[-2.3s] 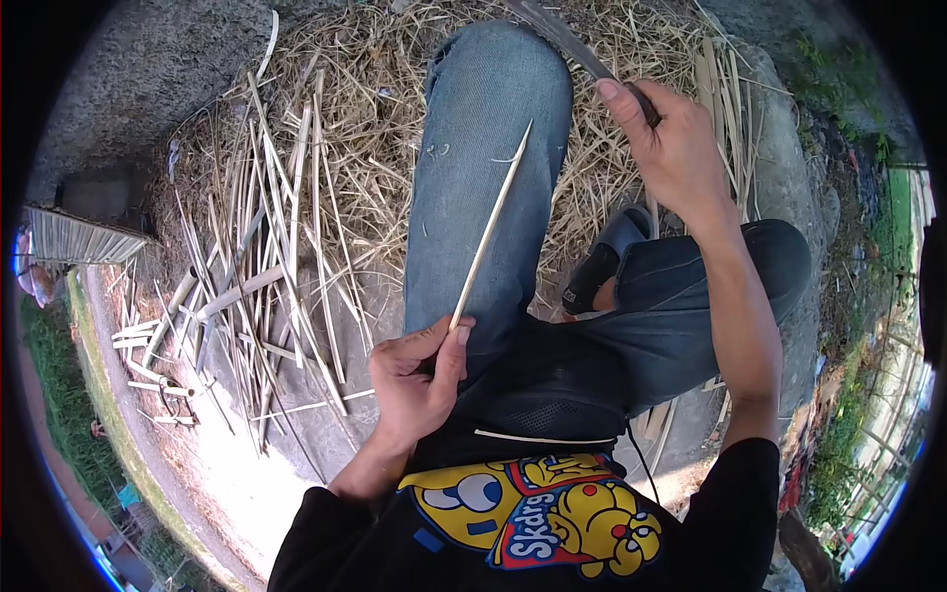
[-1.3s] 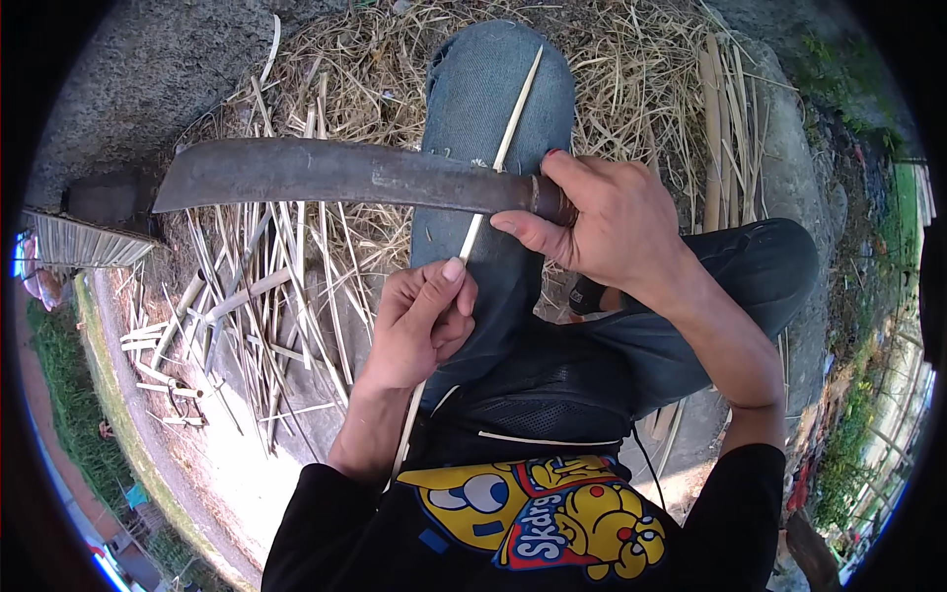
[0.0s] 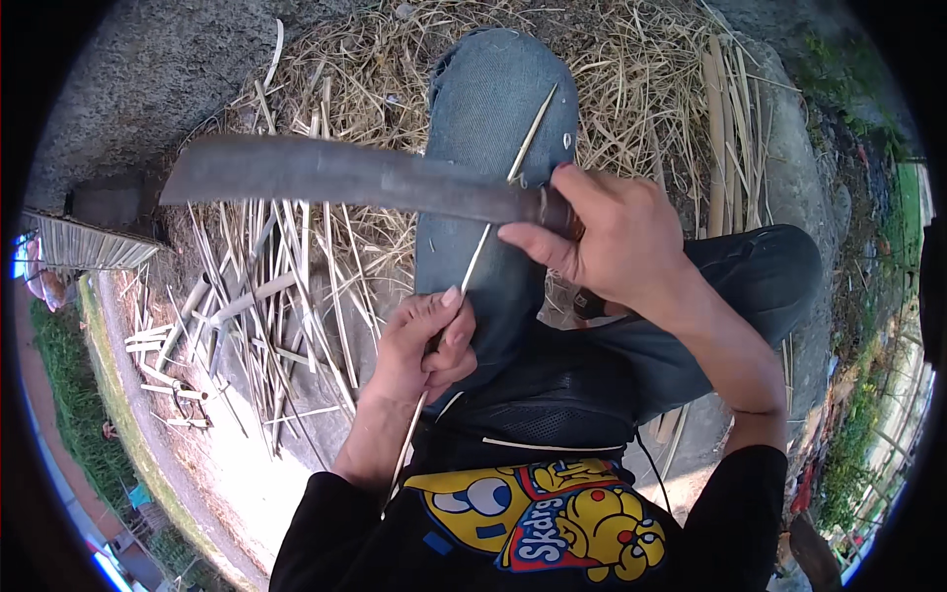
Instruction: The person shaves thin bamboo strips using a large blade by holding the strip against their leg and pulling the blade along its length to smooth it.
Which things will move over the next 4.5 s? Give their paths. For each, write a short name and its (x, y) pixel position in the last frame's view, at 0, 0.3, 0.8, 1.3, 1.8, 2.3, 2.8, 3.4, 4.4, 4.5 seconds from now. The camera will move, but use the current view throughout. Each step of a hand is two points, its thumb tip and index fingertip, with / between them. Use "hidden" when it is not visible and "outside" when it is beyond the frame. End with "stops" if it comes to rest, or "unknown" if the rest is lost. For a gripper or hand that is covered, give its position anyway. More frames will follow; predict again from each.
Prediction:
large machete with dark handle: (382, 178) (382, 270) (386, 158) (462, 32) outside (379, 149) outside (392, 179) (534, 35) (522, 38)
thin pointed bamboo strip: (473, 266) (488, 238) (484, 247) (499, 244) (500, 243) (479, 239) (455, 309) (477, 246) (467, 268) (468, 269)
left hand: (440, 280)/(445, 335) (454, 284)/(466, 335) (477, 279)/(481, 311) (490, 289)/(487, 308) (482, 292)/(483, 295) (471, 275)/(475, 287) (446, 355)/(453, 361) (457, 275)/(479, 313) (440, 328)/(464, 347) (442, 326)/(466, 346)
right hand: (506, 235)/(571, 201) (495, 278)/(558, 235) (509, 222)/(573, 190) (557, 146)/(615, 151) (622, 58)/(647, 107) (504, 217)/(565, 187) (601, 60)/(633, 103) (505, 226)/(574, 196) (608, 115)/(623, 166) (602, 123)/(620, 170)

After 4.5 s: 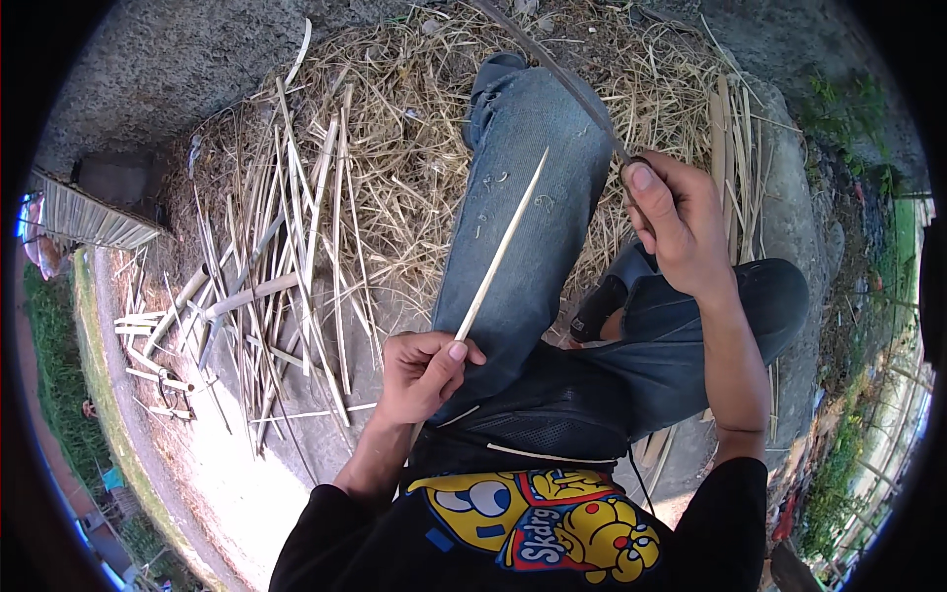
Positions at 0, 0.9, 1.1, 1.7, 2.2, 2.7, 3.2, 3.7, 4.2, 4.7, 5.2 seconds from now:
large machete with dark handle: (562, 75) (414, 191) (449, 124) (452, 131) (445, 141) (571, 58) (461, 113) (553, 61) (493, 64) (446, 147) (496, 66)
thin pointed bamboo strip: (485, 284) (489, 261) (484, 283) (486, 266) (502, 260) (495, 258) (510, 229) (506, 266) (505, 279) (498, 257) (479, 281)
left hand: (457, 337)/(477, 357) (473, 283)/(490, 321) (464, 335)/(483, 366) (467, 305)/(484, 326) (493, 307)/(492, 300) (487, 299)/(483, 290) (498, 278)/(494, 273) (486, 304)/(485, 320) (480, 319)/(483, 346) (484, 296)/(488, 321) (472, 317)/(475, 332)
right hand: (627, 162)/(635, 205) (521, 263)/(583, 233) (549, 201)/(609, 187) (578, 223)/(618, 222) (551, 218)/(599, 203) (648, 160)/(651, 195) (562, 196)/(611, 193) (643, 162)/(646, 199) (580, 162)/(623, 169) (556, 220)/(602, 216) (593, 155)/(624, 178)

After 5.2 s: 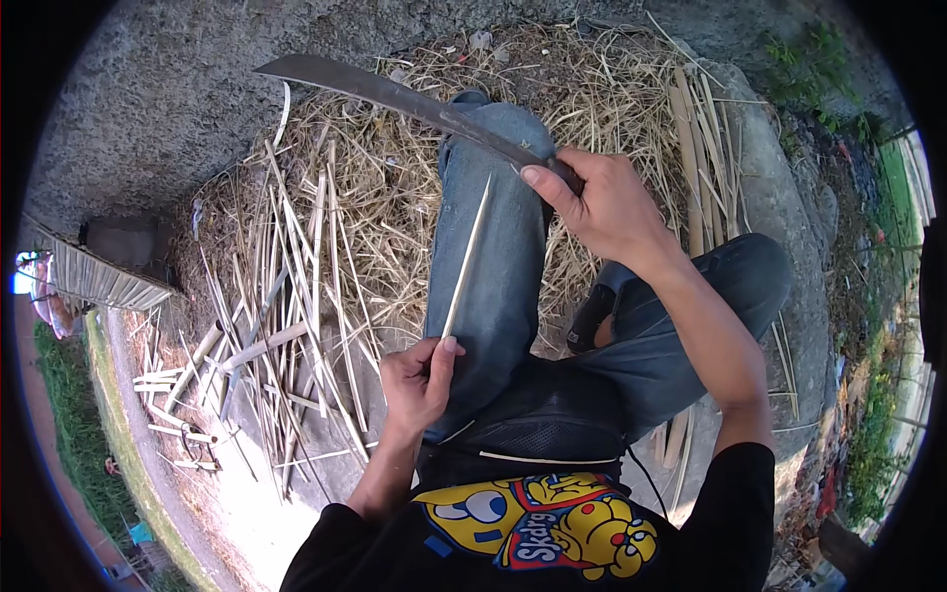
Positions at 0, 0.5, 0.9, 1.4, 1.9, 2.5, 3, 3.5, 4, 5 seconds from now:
large machete with dark handle: (432, 111) (402, 178) (449, 91) (398, 197) (400, 170) (558, 55) (399, 184) (459, 86) (415, 152) (408, 189)
thin pointed bamboo strip: (456, 302) (465, 281) (482, 295) (460, 272) (459, 279) (453, 312) (456, 275) (471, 268) (475, 276) (490, 289)
left hand: (453, 335)/(459, 350) (458, 313)/(460, 326) (465, 335)/(464, 336) (440, 287)/(463, 328) (436, 300)/(464, 339) (430, 356)/(458, 384) (436, 292)/(465, 330) (459, 306)/(471, 339) (468, 313)/(478, 344) (484, 322)/(493, 333)
right hand: (524, 171)/(569, 186) (505, 226)/(550, 228) (527, 160)/(576, 177) (505, 243)/(555, 231) (500, 221)/(553, 202) (601, 120)/(615, 162) (504, 232)/(552, 211) (525, 172)/(579, 181) (521, 201)/(570, 201) (514, 241)/(567, 224)

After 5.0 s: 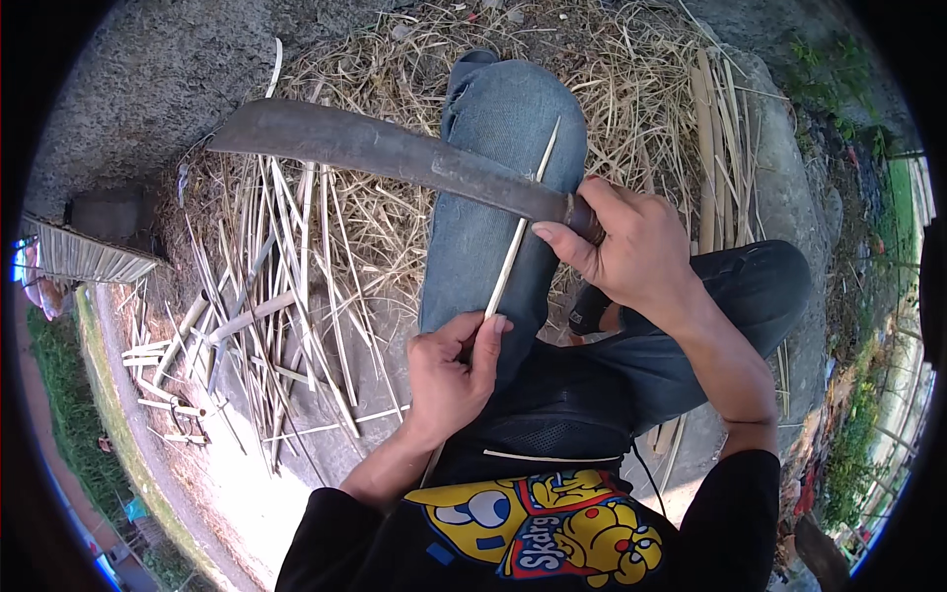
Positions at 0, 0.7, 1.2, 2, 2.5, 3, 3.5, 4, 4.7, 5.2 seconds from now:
large machete with dark handle: (414, 158) (394, 187) (387, 216) (383, 221) (434, 71) (408, 164) outside (666, 14) (601, 25) (596, 19)
thin pointed bamboo strip: (503, 275) (478, 242) (470, 254) (465, 265) (474, 264) (466, 252) (410, 189) (391, 113) (409, 66) (430, 61)
left hand: (496, 312)/(504, 323) (470, 259)/(491, 282) (449, 296)/(471, 322) (438, 302)/(453, 342) (441, 308)/(457, 347) (434, 303)/(448, 341) (395, 282)/(428, 304) (372, 238)/(418, 251) (377, 201)/(427, 217) (400, 181)/(445, 199)
right hand: (540, 226)/(595, 209) (511, 239)/(570, 214) (502, 253)/(567, 226) (497, 253)/(562, 226) (519, 188)/(580, 187) (518, 218)/(574, 212) (716, 74)/(700, 120) (672, 123)/(685, 137) (640, 144)/(651, 141) (624, 140)/(638, 135)

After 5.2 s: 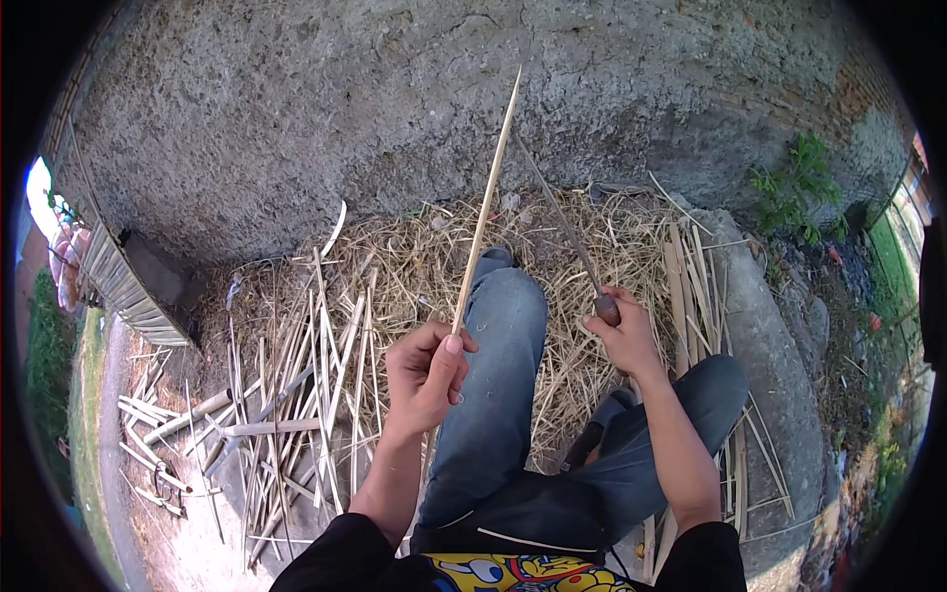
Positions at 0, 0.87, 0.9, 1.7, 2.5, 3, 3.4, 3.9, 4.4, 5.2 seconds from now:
large machete with dark handle: (570, 229) (504, 264) (487, 283) (440, 345) (441, 351) (461, 317) (449, 346) (452, 344) stops
thin pointed bamboo strip: (469, 274) (482, 382) (482, 384) (448, 446) (458, 423) (392, 457) (464, 414) (450, 426) (405, 482) (450, 422)
left hand: (451, 330)/(469, 344) (467, 404)/(475, 431) (465, 408)/(474, 434) (424, 477)/(431, 500) (435, 449)/(437, 470) (386, 485)/(397, 507) (442, 435)/(444, 464) (424, 461)/(423, 490) (397, 509)/(395, 532) (438, 451)/(435, 462)
right hand: (587, 316)/(600, 311) (574, 329)/(572, 355) (557, 346)/(565, 356) (505, 391)/(535, 366) (505, 401)/(539, 378) (519, 380)/(547, 371) (518, 394)/(547, 377) (509, 395)/(543, 376) (517, 383)/(550, 373) (515, 392)/(550, 378)

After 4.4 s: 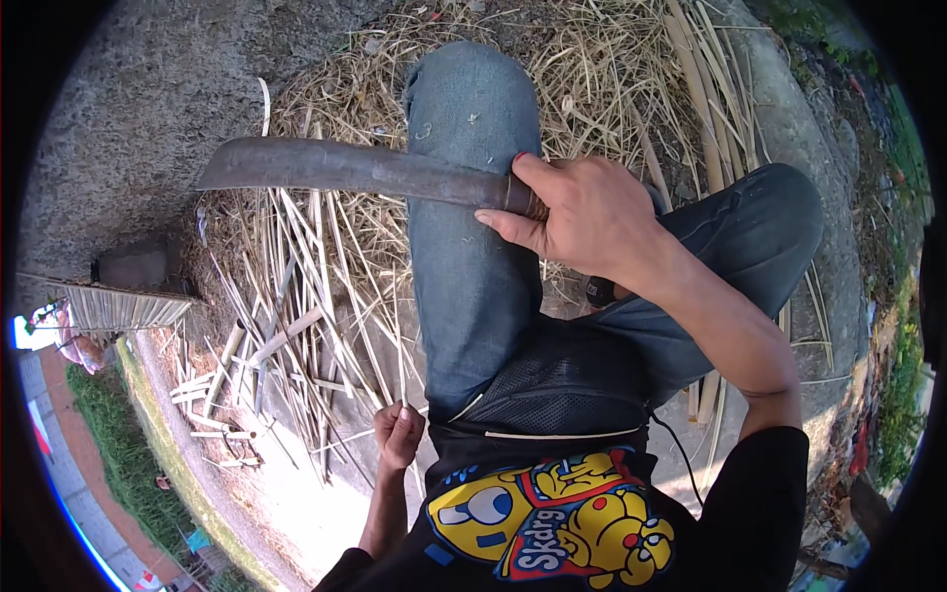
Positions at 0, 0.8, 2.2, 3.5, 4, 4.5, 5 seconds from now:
large machete with dark handle: (385, 172) (386, 178) (385, 127) (382, 203) (387, 129) (386, 190) (368, 158)
thin pointed bamboo strip: (402, 363) (426, 280) (403, 325) (439, 284) (420, 325) (445, 283) (432, 304)
left hand: (401, 401)/(409, 424) (420, 324)/(421, 337) (405, 367)/(415, 371) (426, 328)/(426, 340) (414, 362)/(415, 373) (428, 331)/(427, 342) (413, 348)/(438, 369)
right hand: (488, 216)/(541, 187) (488, 230)/(541, 195) (498, 198)/(554, 184) (494, 242)/(533, 198) (507, 204)/(561, 179) (496, 235)/(536, 188) (502, 221)/(551, 188)

